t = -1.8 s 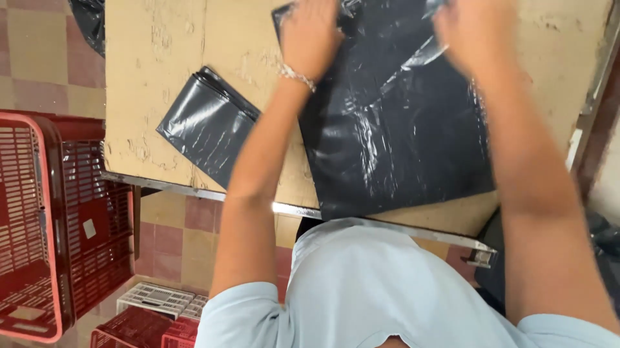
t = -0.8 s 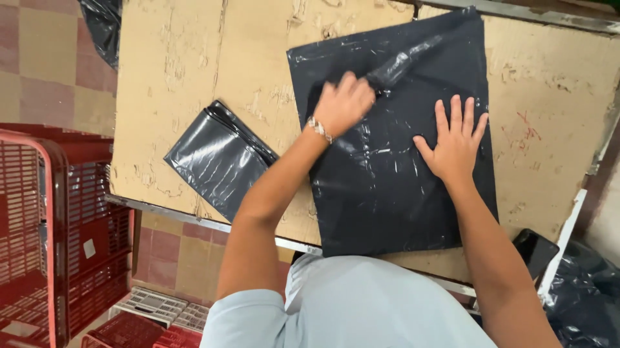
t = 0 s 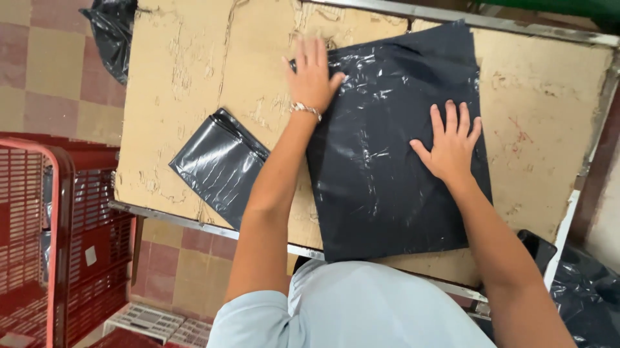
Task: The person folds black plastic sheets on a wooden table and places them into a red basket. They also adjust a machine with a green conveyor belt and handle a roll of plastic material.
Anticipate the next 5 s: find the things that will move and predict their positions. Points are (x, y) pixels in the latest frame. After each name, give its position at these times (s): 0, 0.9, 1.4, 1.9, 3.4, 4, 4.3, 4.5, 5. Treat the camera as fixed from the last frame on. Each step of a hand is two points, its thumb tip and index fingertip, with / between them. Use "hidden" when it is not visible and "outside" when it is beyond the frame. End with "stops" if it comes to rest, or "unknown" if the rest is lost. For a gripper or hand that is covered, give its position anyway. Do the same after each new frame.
large black plastic sheets: (395, 145) (393, 154) (403, 205) (412, 212) (444, 211) (444, 234) (319, 202) (217, 193) (231, 174)
folded black plastic stack: (219, 166) (219, 166) (219, 166) (219, 166) (219, 166) (219, 166) (219, 166) (219, 166) (234, 177)
left hand: (347, 75)/(323, 41) (352, 136)/(386, 141) (319, 178)/(325, 175) (402, 197)/(397, 173) (405, 187)/(392, 179) (416, 224)/(403, 221) (251, 221)/(243, 207) (174, 170)/(167, 155) (209, 137)/(198, 122)
right hand: (412, 138)/(434, 107) (446, 108)/(458, 92) (477, 218)/(472, 216) (402, 194)/(402, 169) (455, 245)/(447, 248) (455, 251)/(460, 240) (361, 208)/(357, 190) (258, 213)/(259, 200) (244, 200)/(259, 188)

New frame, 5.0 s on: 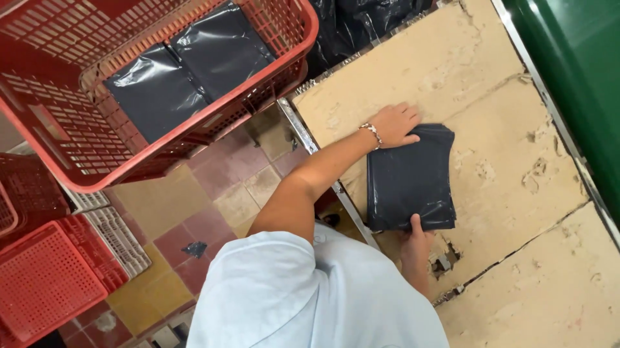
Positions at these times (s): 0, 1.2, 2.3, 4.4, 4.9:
large black plastic sheets: (411, 178) (155, 37) (152, 105) hidden hidden
folded black plastic stack: (408, 182) (151, 45) (155, 108) hidden hidden
left hand: (420, 137)/(420, 117) outside (160, 71)/(144, 63) unknown
right hand: (416, 210)/(423, 209) (222, 91)/(230, 72) (153, 146)/(163, 147) unknown

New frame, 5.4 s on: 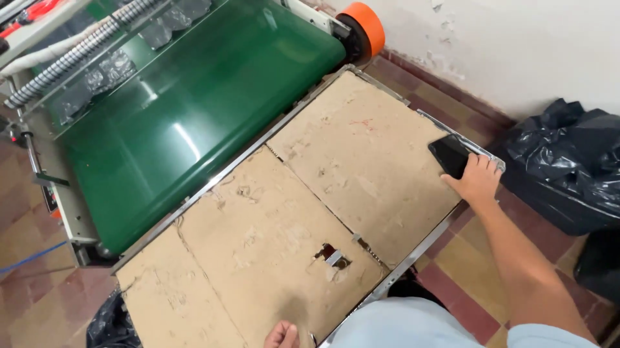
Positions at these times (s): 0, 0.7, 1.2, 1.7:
left hand: (295, 326)/(294, 338) (323, 284)/(326, 294) stops
right hand: (441, 176)/(473, 157) (436, 170)/(467, 141) (447, 182)/(475, 147) (445, 179)/(471, 146)

